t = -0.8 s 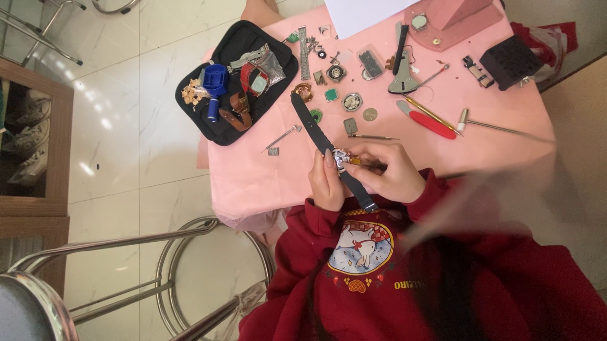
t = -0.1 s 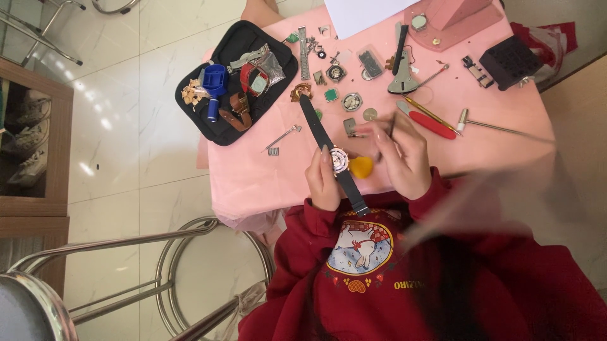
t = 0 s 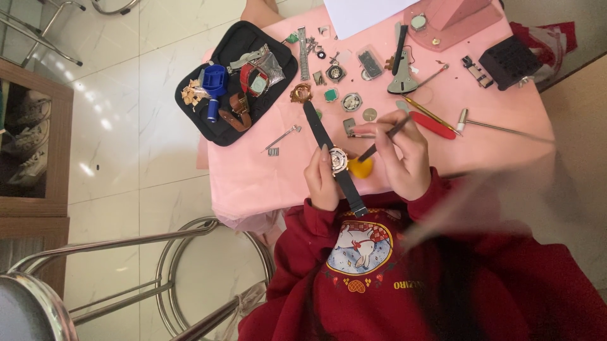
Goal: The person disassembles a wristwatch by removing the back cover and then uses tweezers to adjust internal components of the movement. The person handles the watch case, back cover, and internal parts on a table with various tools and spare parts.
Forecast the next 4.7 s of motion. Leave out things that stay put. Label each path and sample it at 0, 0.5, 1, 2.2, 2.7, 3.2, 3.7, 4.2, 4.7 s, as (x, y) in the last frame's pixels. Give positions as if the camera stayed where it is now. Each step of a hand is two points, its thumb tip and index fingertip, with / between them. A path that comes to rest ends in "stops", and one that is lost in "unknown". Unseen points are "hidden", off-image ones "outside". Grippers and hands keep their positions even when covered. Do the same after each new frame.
wristwatch with black strap: (337, 160) (336, 162) (336, 163) (337, 163) (336, 163) (333, 163) (338, 162) (333, 151) (324, 147)
metal tweezers: (384, 138) (357, 146) (353, 143) (356, 145) (355, 145) (347, 154) (384, 140) (388, 131) (404, 119)
left hand: (321, 157)/(336, 160) (324, 152)/(336, 163) (324, 154)/(337, 162) (325, 153)/(339, 154) (325, 155)/(339, 153) (321, 154)/(335, 150) (326, 156)/(338, 152) (316, 152)/(331, 149) (307, 149)/(314, 141)
right hand: (379, 129)/(354, 127) (344, 150)/(338, 150) (341, 148)/(338, 152) (342, 152)/(338, 153) (341, 149)/(340, 154) (330, 153)/(332, 157) (374, 137)/(362, 149) (383, 126)/(366, 145) (405, 112)/(383, 129)

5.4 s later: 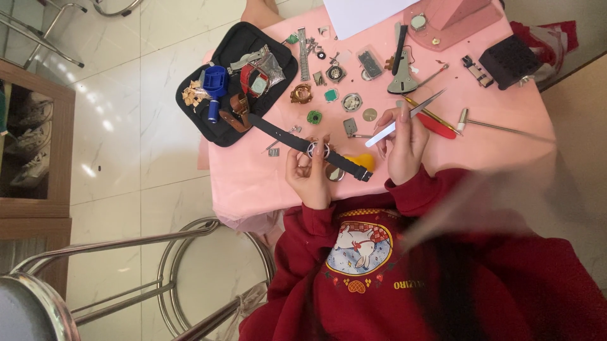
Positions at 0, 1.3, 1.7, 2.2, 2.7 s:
wristwatch with black strap: (318, 150) (267, 161) (293, 153) (331, 158) (329, 160)
metal tweezers: (403, 119) (332, 171) (341, 150) (346, 164) (339, 165)
left hand: (318, 145)/(308, 138) (261, 159)/(250, 154) (293, 147)/(272, 138) (324, 152)/(325, 144) (329, 156)/(326, 148)
right hand: (406, 111)/(381, 126) (323, 180)/(327, 162) (342, 154)/(341, 143) (336, 160)/(330, 143) (329, 167)/(326, 135)

